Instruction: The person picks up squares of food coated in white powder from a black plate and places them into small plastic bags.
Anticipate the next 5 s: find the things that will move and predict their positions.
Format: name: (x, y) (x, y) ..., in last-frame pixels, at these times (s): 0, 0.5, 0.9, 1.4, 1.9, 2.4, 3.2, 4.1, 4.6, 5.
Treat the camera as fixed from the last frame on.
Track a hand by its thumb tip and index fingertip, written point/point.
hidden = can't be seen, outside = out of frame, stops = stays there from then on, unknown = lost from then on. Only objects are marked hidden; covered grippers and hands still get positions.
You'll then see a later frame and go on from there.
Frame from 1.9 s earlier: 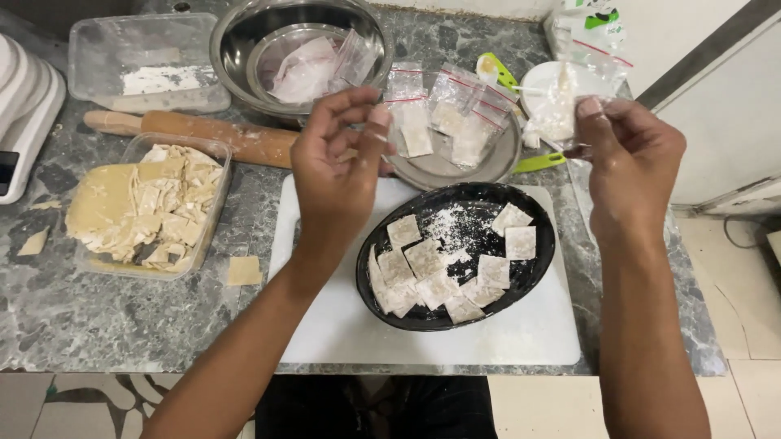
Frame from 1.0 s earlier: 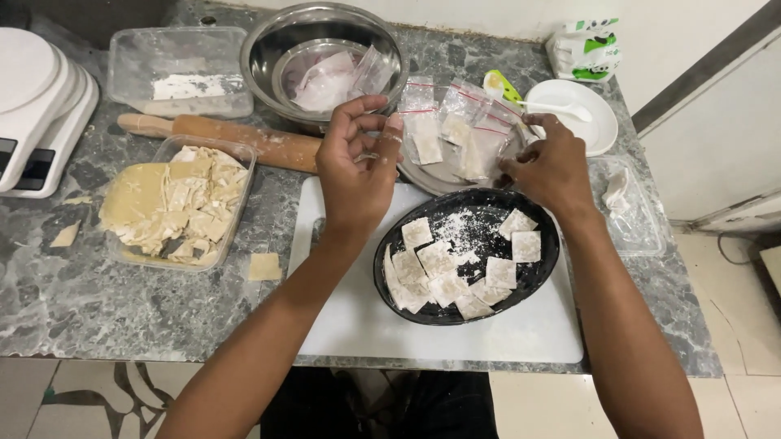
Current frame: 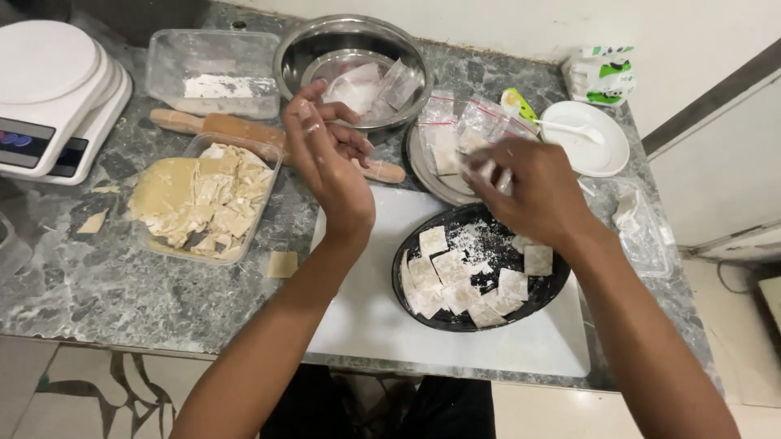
small clear zip bag with red stripe: hidden (385, 92) (378, 68) (471, 135) (512, 172) (499, 177) (469, 155) (492, 181) (485, 220) (488, 224)
left hand: (301, 113)/(322, 91) (296, 108)/(309, 89) (362, 113)/(332, 90) (451, 151)/(417, 90) (482, 192)/(477, 147) (465, 183)/(465, 156) (473, 179)/(478, 173) (502, 240)/(493, 247) (479, 181)/(476, 182) (482, 191)/(459, 158)
right hand: (466, 175)/(465, 162) (394, 85)/(375, 81) (386, 47)/(396, 43) (501, 150)/(516, 126) (542, 178)/(554, 165) (539, 166)/(560, 142) (469, 228)/(478, 186) (478, 231)/(495, 163) (469, 242)/(467, 196) (467, 261)/(523, 155)

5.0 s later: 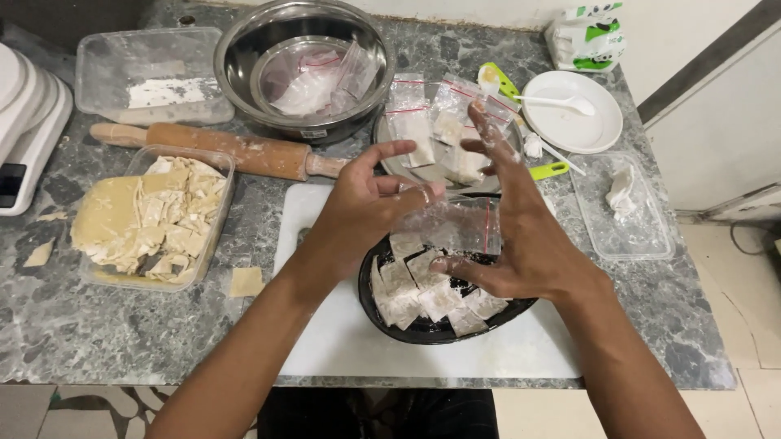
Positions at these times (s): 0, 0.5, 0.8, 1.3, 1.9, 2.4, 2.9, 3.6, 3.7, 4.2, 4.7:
small clear zip bag with red stripe: (454, 224) (446, 220) (448, 188) (442, 171) (424, 166) (423, 167) (422, 170) stops
powder-coated dough square: (496, 284) (496, 284) (496, 284) (496, 284) (496, 284) (495, 287) (482, 235) (467, 241) (464, 246) (462, 243) (459, 234)
left hand: (441, 188)/(421, 149) (435, 179)/(404, 128) (426, 161)/(391, 107) (478, 221)/(457, 142) (458, 194)/(431, 126) (455, 192)/(417, 118) (455, 187)/(420, 117) stops
right hand: (437, 265)/(484, 144) (432, 278)/(407, 229) (450, 222)/(445, 203) (478, 214)/(459, 175) (517, 174)/(509, 158) (496, 292)/(501, 279) (459, 250)/(463, 248) (453, 249)/(448, 245) (449, 255)/(454, 247) (451, 236)/(456, 255) (453, 243)/(452, 248)

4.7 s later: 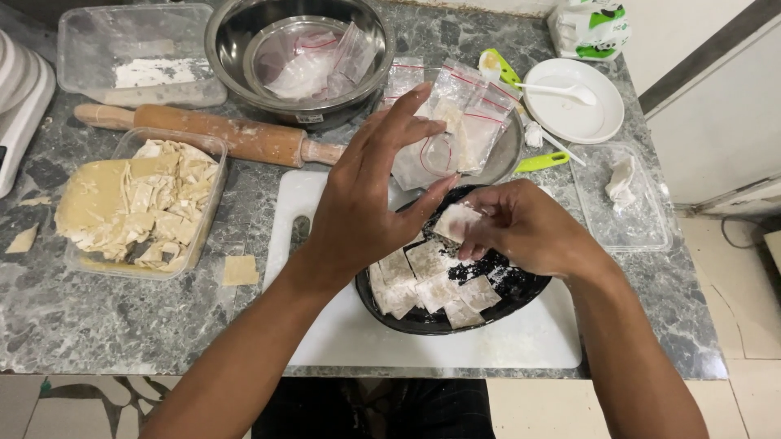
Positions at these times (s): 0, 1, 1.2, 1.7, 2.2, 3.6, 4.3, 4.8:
powder-coated dough square: (456, 223) (451, 216) (449, 213) (456, 246) (458, 220) (462, 227) (458, 219) (465, 224)
right hand: (450, 232)/(449, 238) (454, 221)/(448, 238) (458, 215)/(454, 237) (446, 231)/(446, 230) (452, 222)/(444, 209) (463, 217)/(458, 230) (465, 228)/(443, 200) (454, 245)/(447, 214)

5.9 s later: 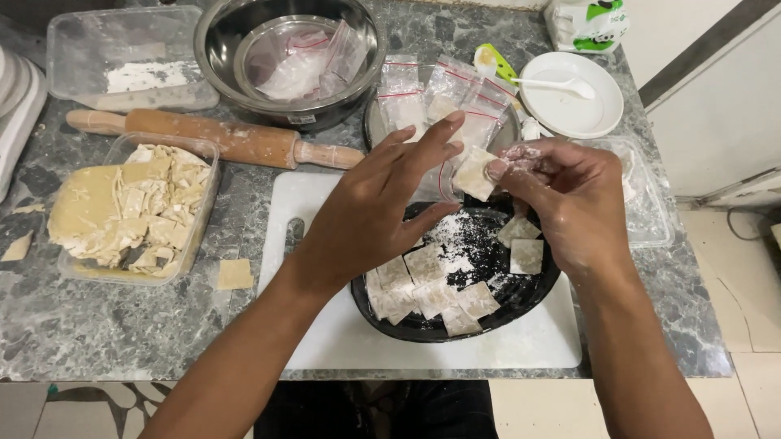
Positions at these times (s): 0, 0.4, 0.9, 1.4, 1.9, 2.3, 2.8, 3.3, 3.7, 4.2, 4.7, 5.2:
small clear zip bag with red stripe: (430, 183) (424, 171) (423, 172) (432, 185) (459, 168) (545, 92) (489, 127) (474, 135) stops
small clear zip bag with red stripe: (343, 56) (343, 56) (343, 56) (343, 56) (343, 56) (343, 56) (343, 56) (343, 56) (343, 56) (341, 47) (398, 17) (437, 141)
powder-coated dough square: (476, 173) (462, 162) (448, 168) (450, 176) (452, 186) (542, 98) (487, 143) (473, 148) stops
left hand: (463, 209)/(449, 132) (455, 196)/(439, 115) (453, 198)/(440, 115) (457, 206)/(453, 132) (450, 183)/(429, 106) (429, 159)/(391, 87) (396, 134)/(352, 77) (417, 153)/(407, 108) (435, 188)/(437, 179) (424, 180)/(425, 174) (403, 136)/(377, 86) (450, 186)/(417, 102)
right hand: (491, 169)/(499, 159) (484, 173)/(491, 170) (460, 185)/(469, 184) (438, 198)/(444, 179) (498, 165)/(506, 151) (532, 133)/(525, 132) (514, 127)/(510, 130) (497, 149)/(505, 139) (423, 114)/(427, 93) (376, 50)/(347, 50) (434, 9)/(439, 19) (493, 141)/(482, 138)

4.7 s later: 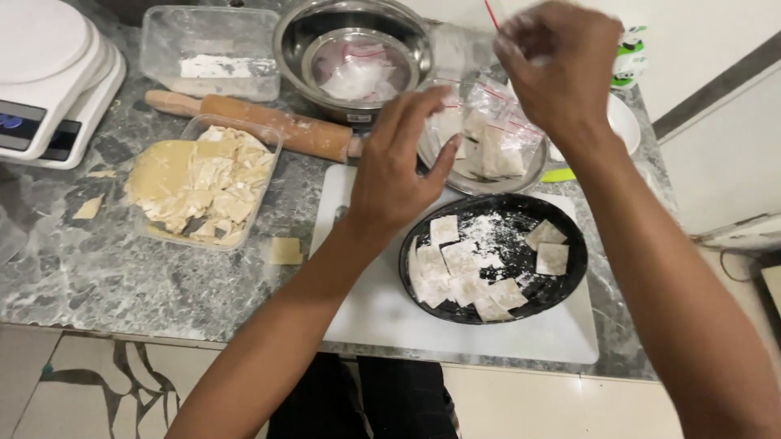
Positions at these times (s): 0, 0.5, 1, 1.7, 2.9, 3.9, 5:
small clear zip bag with red stripe: (466, 37) (490, 144) (479, 160) (490, 168) (474, 150) (473, 153) (474, 157)
powder-coated dough square: (460, 257) (460, 257) (460, 257) (460, 257) (460, 257) (490, 248) (503, 261)
left hand: (460, 138)/(447, 92) (494, 188)/(486, 106) (505, 185)/(498, 119) (517, 198)/(514, 131) (501, 169)/(478, 101) (499, 170)/(481, 103) (500, 168)/(488, 106)
right hand: (497, 33)/(501, 42) (539, 149)/(531, 146) (547, 172)/(505, 178) (551, 176)/(516, 174) (485, 229)/(486, 211) (493, 238)/(484, 227) (504, 271)/(521, 252)

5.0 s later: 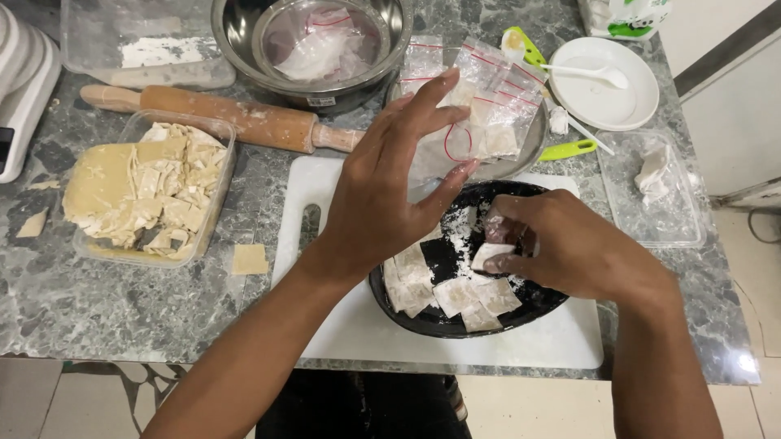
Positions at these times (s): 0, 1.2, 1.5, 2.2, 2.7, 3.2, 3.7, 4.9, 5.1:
powder-coated dough square: (492, 257) (477, 228) (477, 231) (491, 223) (486, 218) (459, 225) (459, 229) (478, 222) (478, 221)
right hand: (492, 269)/(511, 248) (483, 222)/(498, 230) (466, 240)/(463, 230) (465, 234)/(461, 226) (472, 234)/(459, 198) (474, 233)/(463, 217) (471, 235)/(458, 206) (471, 259)/(470, 221) (466, 247)/(480, 232)

